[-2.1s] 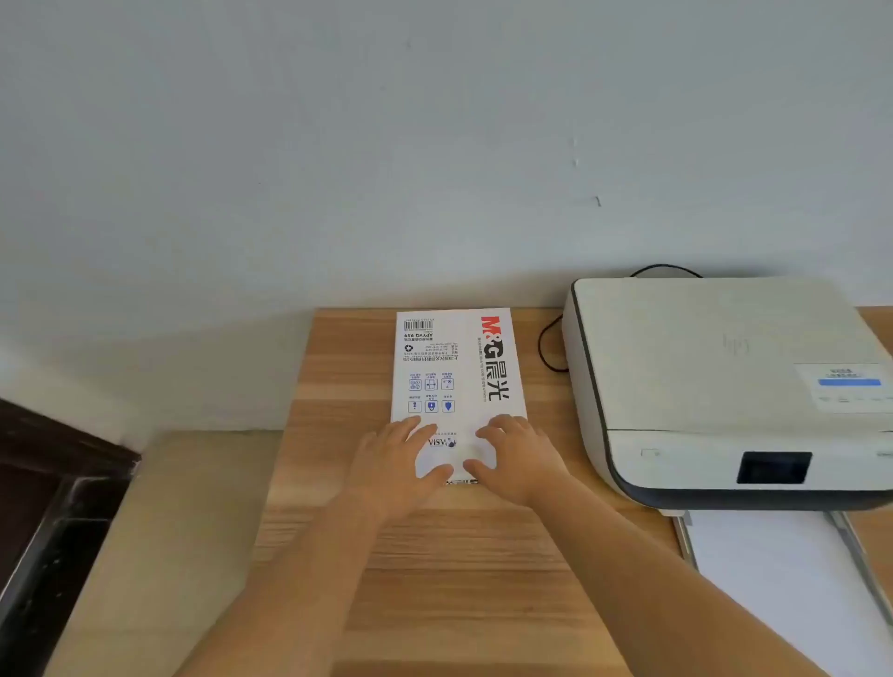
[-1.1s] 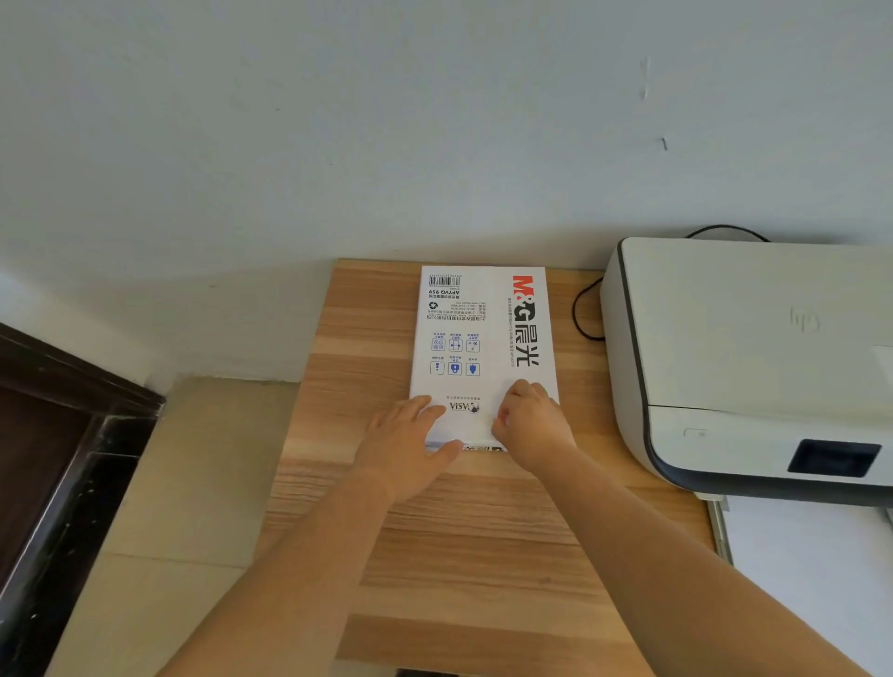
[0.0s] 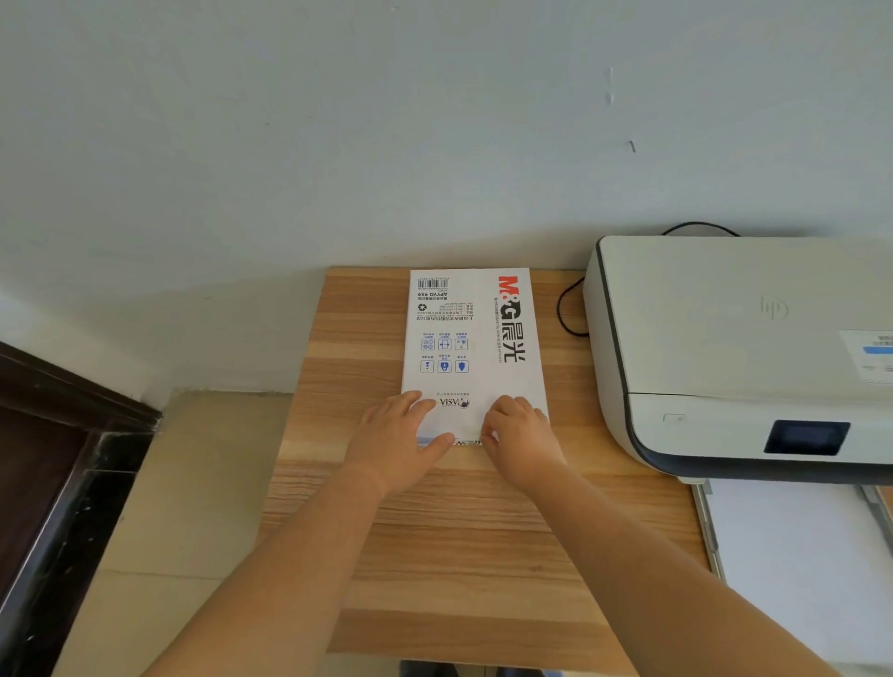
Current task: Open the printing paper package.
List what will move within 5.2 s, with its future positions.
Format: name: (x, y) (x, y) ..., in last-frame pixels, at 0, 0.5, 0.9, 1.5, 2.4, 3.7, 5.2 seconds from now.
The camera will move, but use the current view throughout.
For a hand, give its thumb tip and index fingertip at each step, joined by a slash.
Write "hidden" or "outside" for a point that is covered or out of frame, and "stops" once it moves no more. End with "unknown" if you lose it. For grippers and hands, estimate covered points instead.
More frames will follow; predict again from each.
left hand: (450, 430)/(433, 393) (450, 441)/(436, 401) (454, 445)/(440, 403) (458, 439)/(443, 398) (471, 447)/(459, 405) (475, 467)/(468, 414) (470, 437)/(460, 421)
right hand: (488, 431)/(487, 433) (501, 508)/(495, 504) (494, 538)/(495, 500) (506, 442)/(528, 396) (547, 467)/(553, 424) (555, 470)/(557, 419) (520, 411)/(534, 378)

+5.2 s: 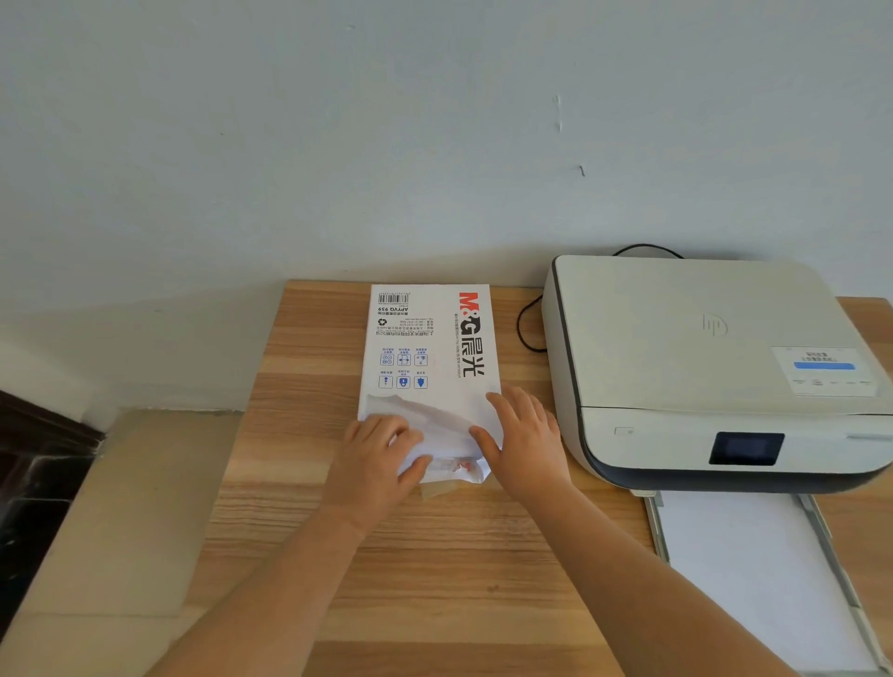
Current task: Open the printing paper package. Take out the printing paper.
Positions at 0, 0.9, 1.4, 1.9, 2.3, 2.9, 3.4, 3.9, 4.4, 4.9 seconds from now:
white sheet of printing paper: hidden hidden hidden (436, 448) (435, 468) (424, 502) (426, 519) (427, 531) (430, 531) (423, 555)
left hand: (425, 453)/(416, 437) (397, 500)/(406, 471) (375, 491)/(399, 471) (378, 514)/(401, 487) (381, 539)/(404, 513) (363, 606)/(391, 576) (359, 645)/(388, 623) (413, 607)/(408, 578) (381, 509)/(358, 474) (366, 560)/(359, 521)
right hand: (476, 426)/(491, 393) (477, 424)/(494, 390) (476, 425)/(494, 391) (473, 440)/(489, 403) (473, 472)/(488, 423) (470, 520)/(480, 451) (490, 521)/(516, 489) (507, 548)/(494, 531) (507, 549)/(495, 530) (512, 575)/(502, 526)

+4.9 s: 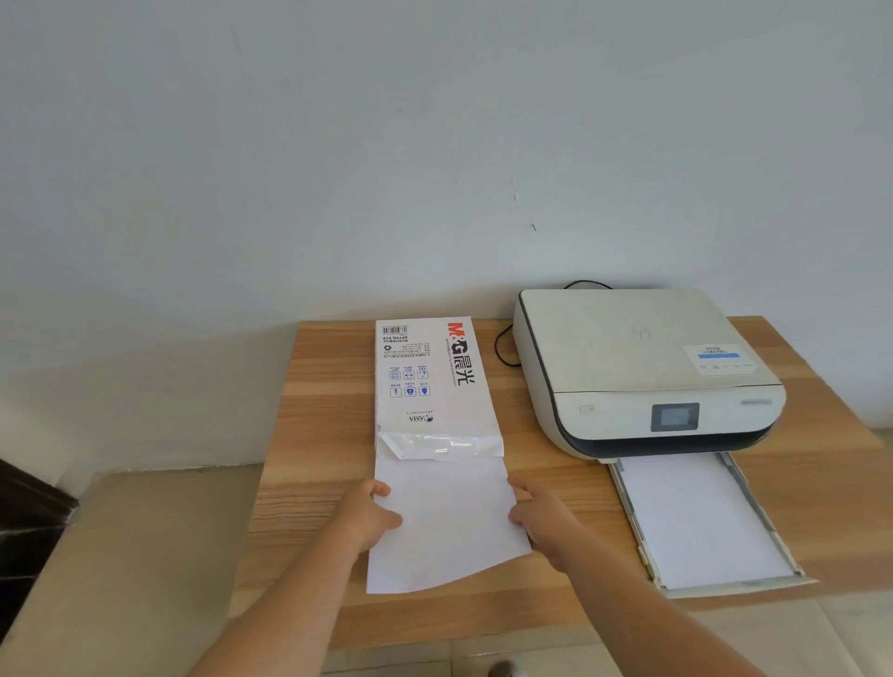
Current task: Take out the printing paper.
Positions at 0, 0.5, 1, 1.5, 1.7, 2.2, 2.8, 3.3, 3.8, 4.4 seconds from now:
white sheet of printing paper: (445, 512) (447, 511) (470, 544) (469, 542) (478, 505) (527, 470) (618, 462) (729, 475) (770, 454) (789, 460)
left hand: (399, 521)/(389, 493) (414, 522)/(387, 495) (432, 558)/(402, 525) (410, 549)/(382, 520) (421, 539)/(390, 497) (468, 504)/(448, 459) (567, 491)/(543, 446) (695, 511)/(659, 467) (735, 481)/(704, 438) (765, 490)/(730, 452)
right hand: (517, 517)/(504, 485) (489, 520)/(505, 490) (516, 564)/(524, 515) (528, 551)/(531, 491) (548, 527)/(554, 460) (596, 508)/(609, 447) (689, 500)/(695, 443) (794, 502)/(784, 447) (832, 490)/(823, 440) (849, 491)/(834, 446)

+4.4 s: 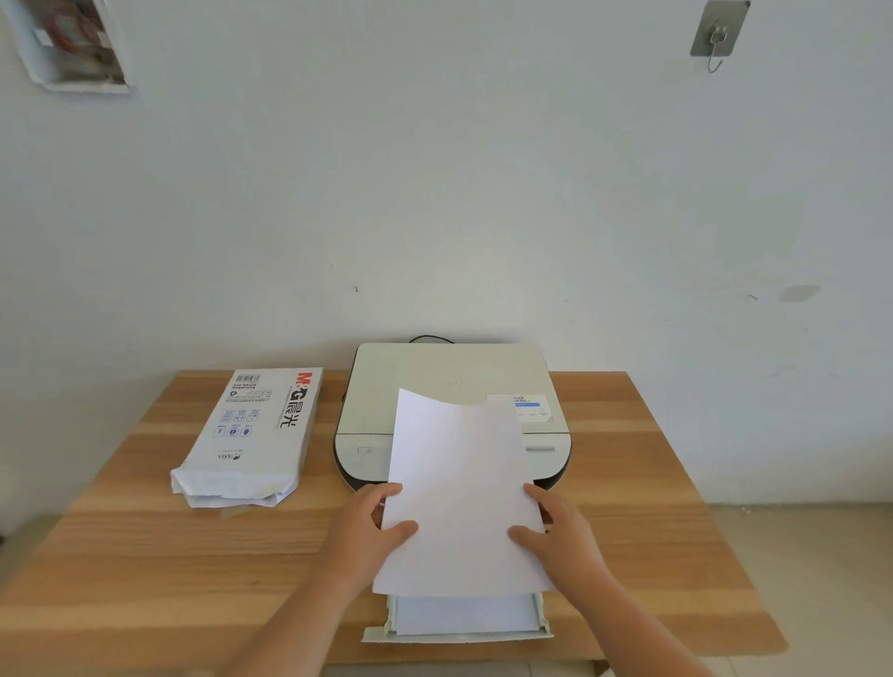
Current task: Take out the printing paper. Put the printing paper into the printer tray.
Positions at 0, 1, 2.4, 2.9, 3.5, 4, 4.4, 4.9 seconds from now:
white sheet of printing paper: (460, 494) (470, 542) (469, 610) (468, 593) (466, 568) (464, 555) stops
left hand: (416, 520)/(402, 483) (427, 566)/(412, 532) (426, 658)/(410, 622) (430, 632)/(412, 599) (431, 592)/(412, 559) (422, 573)/(407, 538) (415, 570)/(411, 532) (414, 570)/(413, 544)
right hand: (512, 527)/(525, 484) (526, 571)/(535, 529) (526, 664)/(537, 625) (519, 632)/(532, 598) (504, 583)/(521, 554) (505, 562)/(519, 537) (512, 558)/(516, 532) (522, 566)/(516, 544)

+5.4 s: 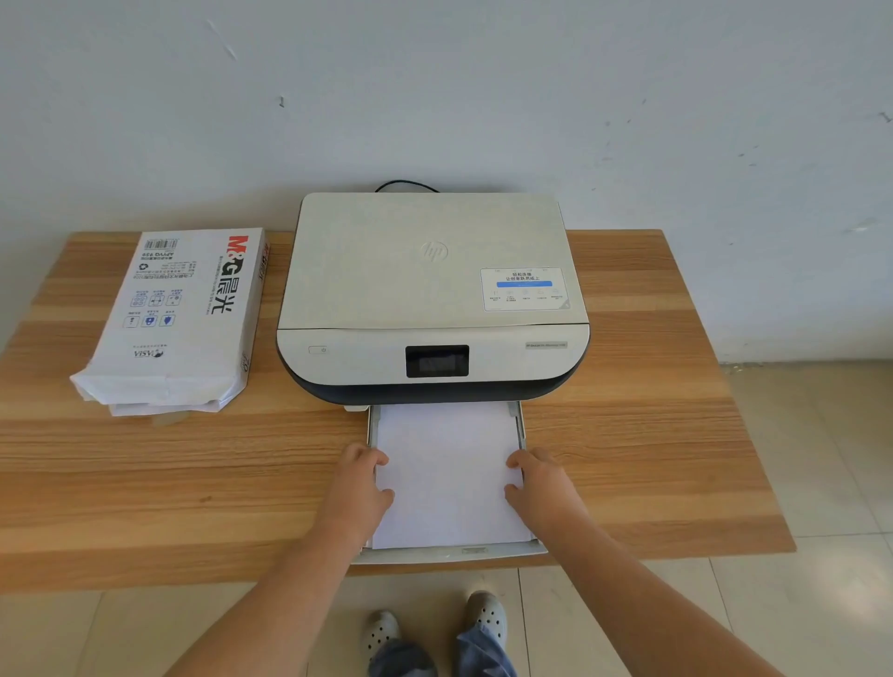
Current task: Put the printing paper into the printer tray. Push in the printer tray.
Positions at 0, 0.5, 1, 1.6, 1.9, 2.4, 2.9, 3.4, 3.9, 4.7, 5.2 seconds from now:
left hand: (391, 489)/(387, 460) (404, 532)/(415, 484) (399, 535)/(418, 478) (400, 535)/(418, 475) (400, 536)/(418, 476) (405, 513)/(410, 461) (410, 496)/(416, 444) (404, 494)/(412, 446) (387, 452)/(380, 427) (370, 446)/(368, 460) (372, 444)/(372, 458)
right hand: (513, 481)/(509, 458) (493, 518)/(477, 468) (493, 532)/(467, 473) (494, 532)/(466, 466) (495, 532)/(466, 467) (495, 486)/(488, 437) (490, 495)/(483, 439) (490, 495)/(482, 438) (517, 431)/(522, 414) (529, 447)/(526, 456) (526, 446)/(522, 455)

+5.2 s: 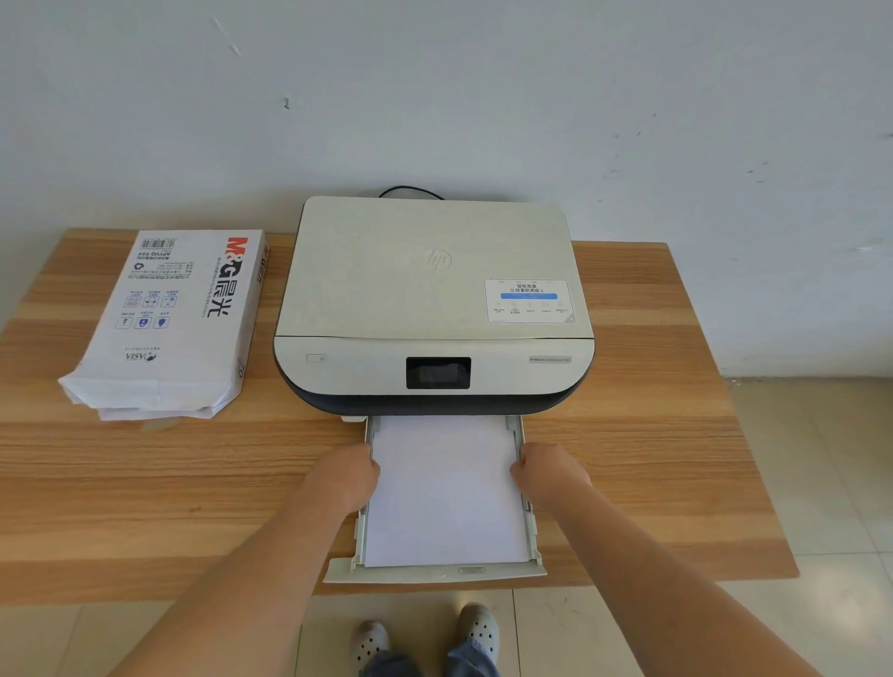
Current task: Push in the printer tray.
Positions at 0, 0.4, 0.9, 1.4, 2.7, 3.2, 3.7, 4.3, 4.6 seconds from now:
white sheet of printing paper: (445, 487) (445, 487) (445, 487) (445, 487) (445, 487) (445, 487) (442, 486) (440, 477) (441, 468)
printer paper tray: (445, 497) (445, 497) (445, 497) (445, 497) (445, 497) (445, 497) (442, 494) (440, 485) (441, 475)
left hand: (368, 456)/(368, 470) (370, 454)/(370, 468) (369, 457)/(367, 467) (365, 465)/(364, 464) (403, 501)/(394, 460) (417, 592)/(403, 514) (405, 593)/(387, 517) (403, 570)/(389, 474) (406, 549)/(390, 455)
right hand: (527, 462)/(522, 471) (528, 465)/(520, 469) (530, 465)/(522, 469) (532, 467)/(522, 465) (497, 483)/(502, 458) (462, 602)/(479, 531) (475, 585)/(489, 510) (475, 563)/(484, 472) (475, 545)/(484, 455)

